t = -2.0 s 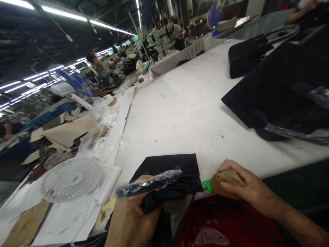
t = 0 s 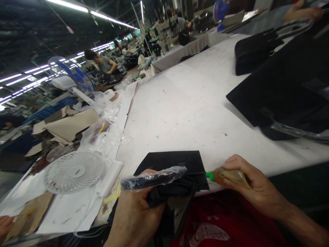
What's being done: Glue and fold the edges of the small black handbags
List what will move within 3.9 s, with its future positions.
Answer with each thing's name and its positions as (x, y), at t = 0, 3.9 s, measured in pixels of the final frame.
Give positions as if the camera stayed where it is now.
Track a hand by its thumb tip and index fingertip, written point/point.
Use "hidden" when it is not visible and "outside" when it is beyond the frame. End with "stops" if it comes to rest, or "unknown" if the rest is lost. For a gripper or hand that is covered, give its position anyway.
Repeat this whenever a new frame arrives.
left hand: (166, 189)/(173, 181) (157, 195)/(171, 183)

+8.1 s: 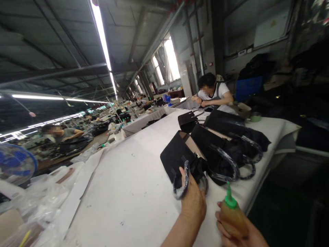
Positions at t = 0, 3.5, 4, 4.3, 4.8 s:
black handbag with plastic-wrapped handles: (182, 159) (183, 173) stops
glue bottle with green nozzle: (233, 218) hidden hidden hidden outside

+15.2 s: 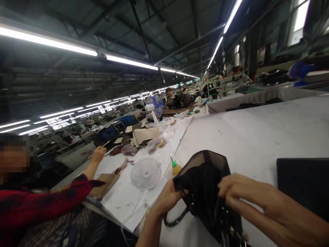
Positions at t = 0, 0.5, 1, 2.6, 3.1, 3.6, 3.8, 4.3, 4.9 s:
black handbag with tan interior and loose lining: (208, 192) (209, 195) (212, 197) hidden hidden (212, 201) (214, 199) (217, 197) (214, 196)
left hand: (190, 193)/(190, 178) (187, 192)/(183, 167) (187, 178)/(189, 169) unknown
right hand: (228, 201)/(225, 208) (200, 177)/(204, 175) (197, 164)/(201, 168) unknown

